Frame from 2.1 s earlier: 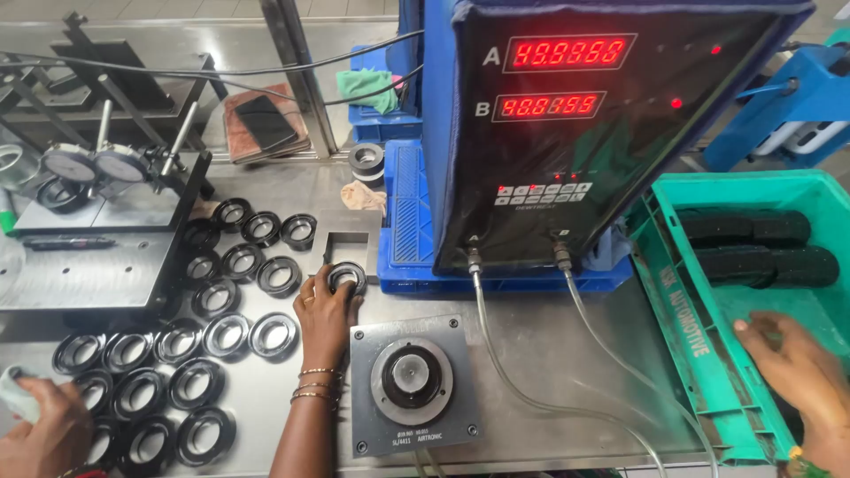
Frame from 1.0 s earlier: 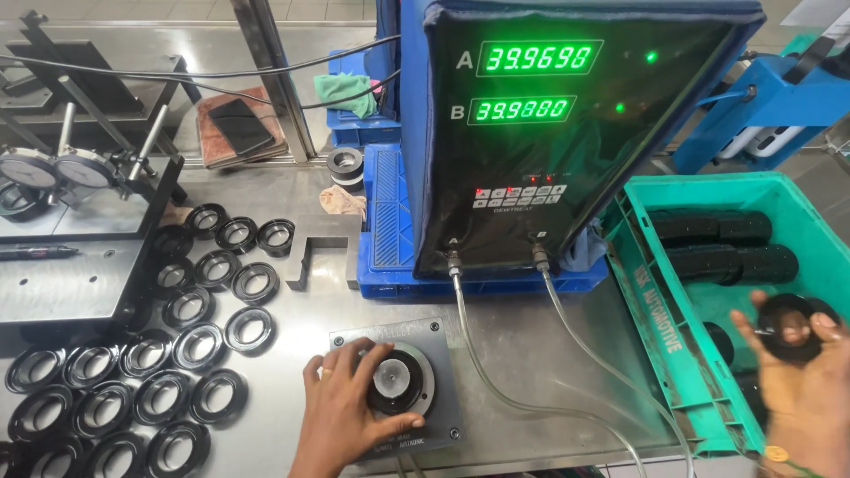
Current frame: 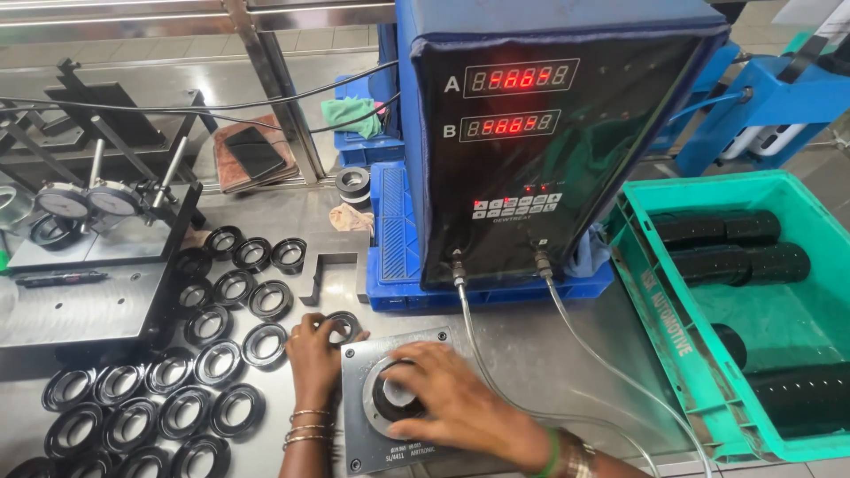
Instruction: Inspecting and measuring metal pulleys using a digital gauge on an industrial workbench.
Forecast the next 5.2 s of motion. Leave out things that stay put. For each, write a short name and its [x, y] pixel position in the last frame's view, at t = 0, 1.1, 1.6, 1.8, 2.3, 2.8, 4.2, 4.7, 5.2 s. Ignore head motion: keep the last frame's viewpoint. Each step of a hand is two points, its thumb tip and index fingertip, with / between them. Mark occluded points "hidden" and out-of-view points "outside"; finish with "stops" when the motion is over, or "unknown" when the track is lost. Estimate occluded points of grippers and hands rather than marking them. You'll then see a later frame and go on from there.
black metal pulley: [340, 328] [271, 380] [264, 382] stops
black metal pulley: [398, 389] [393, 393] [411, 391] [402, 388] [403, 392] [324, 323] [305, 405] [248, 460] [248, 460]
black metal pulley: hidden hidden hidden hidden [637, 311] [385, 402] [398, 403] [407, 400] [321, 323]
left hand: [364, 333]/[338, 328] [299, 385]/[266, 393] [449, 419]/[415, 354] [408, 438]/[384, 355] [434, 413]/[402, 367] [347, 320]/[321, 333] [335, 404]/[315, 396] [435, 420]/[401, 369] [347, 327]/[316, 328]

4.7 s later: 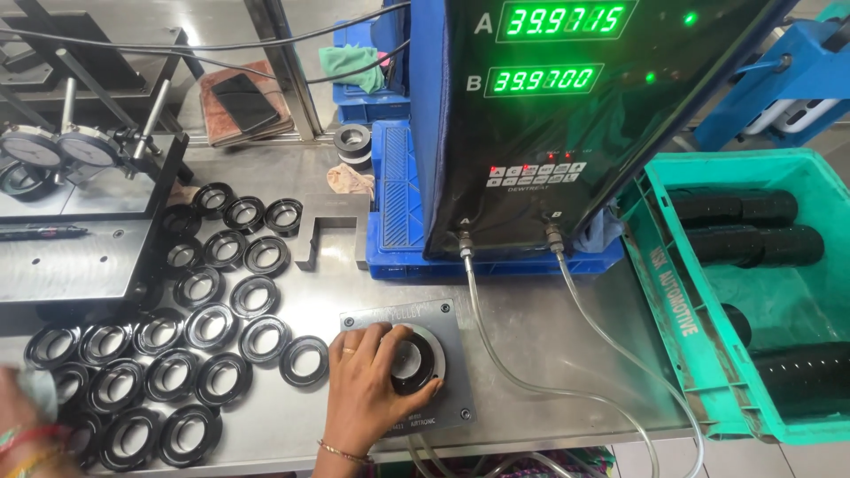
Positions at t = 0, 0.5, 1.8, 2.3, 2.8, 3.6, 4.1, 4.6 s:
black metal pulley: [264, 340] [264, 340] [264, 340] [264, 340] [264, 340] [264, 340] [264, 340] [236, 343]
black metal pulley: [409, 361] [320, 283] [306, 340] [178, 385] stops
black metal pulley: hidden [799, 327] [402, 359] [404, 367] [396, 360] [329, 259] [308, 313] [310, 315]
black metal pulley: hidden hidden hidden hidden [827, 341] [375, 372] [379, 338] [379, 338]
left hand: [437, 382]/[405, 331] [346, 288]/[315, 288] [332, 361]/[298, 349] [431, 402]/[391, 336] [425, 384]/[386, 342] [348, 279]/[331, 269] [333, 331]/[304, 325] [223, 329]/[205, 323]

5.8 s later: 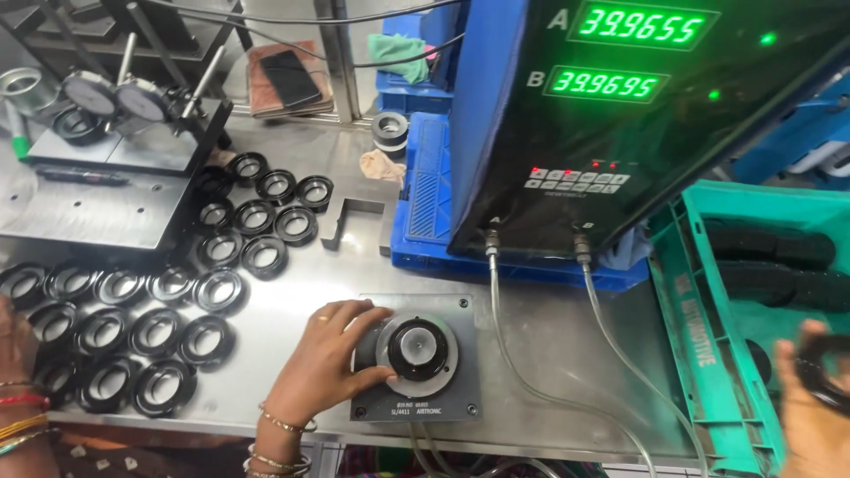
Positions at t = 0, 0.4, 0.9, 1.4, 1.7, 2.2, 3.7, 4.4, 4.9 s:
black metal pulley: [417, 347] [426, 363] [348, 276] [361, 240] [335, 298] [258, 319] stops
black metal pulley: [826, 369] [552, 329] [405, 358] [412, 358] [412, 358] [420, 362] [360, 235] [365, 265] [306, 317]
left hand: [400, 386]/[391, 313] [446, 389]/[423, 330] [369, 280]/[336, 279] [370, 263]/[360, 251] [350, 307]/[330, 292] [457, 389]/[424, 330] [373, 277]/[357, 249] [384, 286]/[361, 276] [333, 332]/[302, 330]
right hand: outside [552, 340]/[554, 339] [390, 394]/[394, 355] [797, 374]/[838, 382] [815, 381]/[808, 419] unknown

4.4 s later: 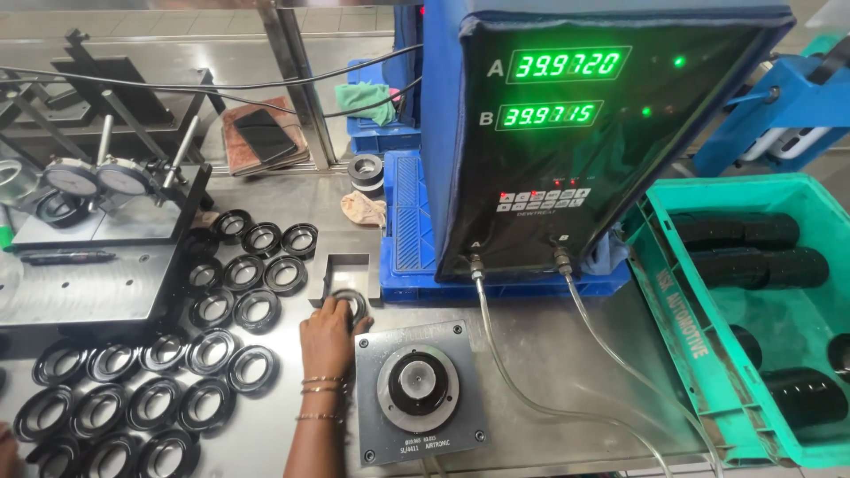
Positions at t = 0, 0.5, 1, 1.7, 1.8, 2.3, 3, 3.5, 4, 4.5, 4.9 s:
black metal pulley: [348, 305] [295, 365] [287, 346] stops
black metal pulley: [416, 380] [416, 380] [416, 380] [414, 386] [414, 387] [412, 392] [322, 360] [326, 389] [339, 320] [344, 290] [343, 325]
black metal pulley: hidden [623, 329] [541, 351] [421, 382] [426, 389] [519, 346] [422, 388] [413, 382] stops
left hand: [370, 323]/[346, 316] [324, 376]/[293, 379] [325, 370]/[307, 358] [453, 400]/[415, 346] [459, 412]/[419, 339] [445, 417]/[410, 345] [368, 373]/[323, 335] [348, 397]/[324, 375] [352, 346]/[348, 328] [358, 313]/[344, 297] [361, 344]/[333, 330]

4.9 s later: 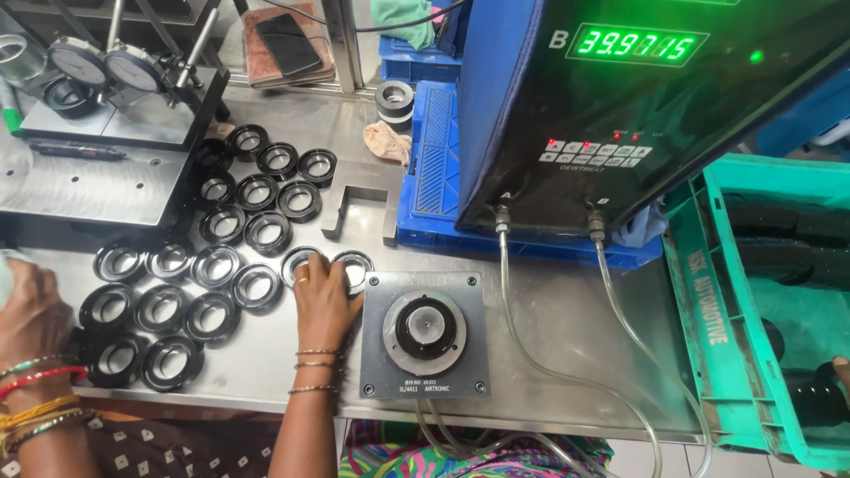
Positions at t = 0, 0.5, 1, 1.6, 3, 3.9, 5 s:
black metal pulley: [300, 267] [285, 321] [249, 343] [210, 367] stops
black metal pulley: [352, 271] [334, 298] [274, 322] [236, 316] stops
black metal pulley: [425, 327] [425, 327] [425, 327] [431, 338] [355, 248] [356, 223] [283, 318]
black metal pulley: hidden [825, 385] [846, 383] outside [414, 337] stops
black metal pulley: hidden hidden hidden hidden [790, 397] [811, 364] outside
left hand: [368, 293]/[341, 274] [356, 317]/[325, 310] [302, 323]/[260, 332] [459, 375]/[434, 308] [375, 271]/[357, 255] [384, 254]/[362, 237] [432, 361]/[400, 300]
right hand: [808, 366]/[793, 389] [826, 362]/[810, 378] [844, 360]/[831, 390] outside [793, 378]/[820, 404] [810, 346]/[826, 377] outside

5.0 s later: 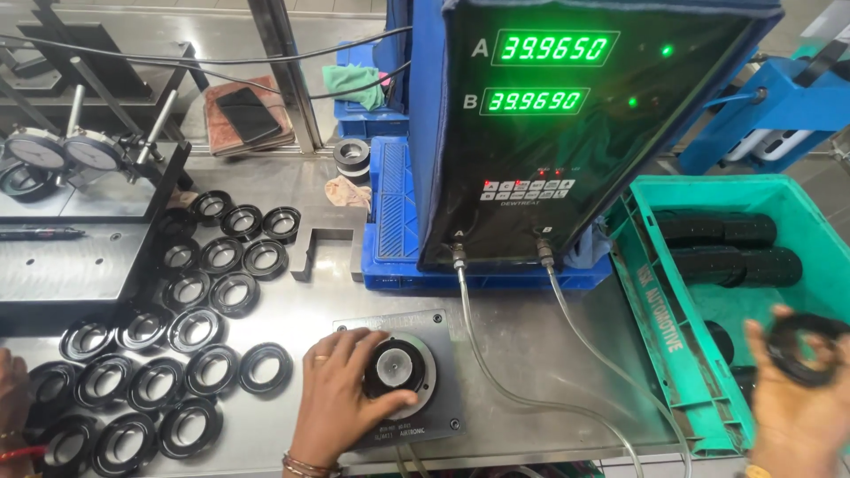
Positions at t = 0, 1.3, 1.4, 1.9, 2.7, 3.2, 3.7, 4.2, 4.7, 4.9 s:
black metal pulley: [264, 369] [264, 369] [264, 369] [262, 368] [239, 420] stops
black metal pulley: [394, 368] [331, 286] [326, 274] [316, 315] [248, 353] stops
black metal pulley: [806, 348] [395, 370] [395, 370] [395, 370] [400, 367] [294, 315] [329, 305] [321, 295] [292, 331] [289, 329]
black metal pulley: hidden hidden hidden [771, 370] [642, 310] [379, 372] [392, 370] stops
black metal pulley: hidden hidden hidden hidden hidden hidden hidden [751, 390] [789, 355] [740, 314]
left hand: [413, 392]/[377, 336] [350, 302]/[339, 291] [341, 297]/[336, 284] [336, 335]/[308, 323] [430, 387]/[401, 335] [327, 310]/[283, 302] [356, 312]/[332, 300] [340, 310]/[315, 296] [329, 340]/[295, 327] [422, 409]/[387, 340]
right hand: [839, 351]/[819, 349] [724, 339]/[756, 340] [741, 354]/[774, 361] [751, 349]/[774, 381] [650, 314]/[644, 296] [359, 413]/[361, 367] [682, 315]/[705, 317] [733, 372]/[733, 373] [810, 337]/[792, 346] [790, 311]/[746, 301]

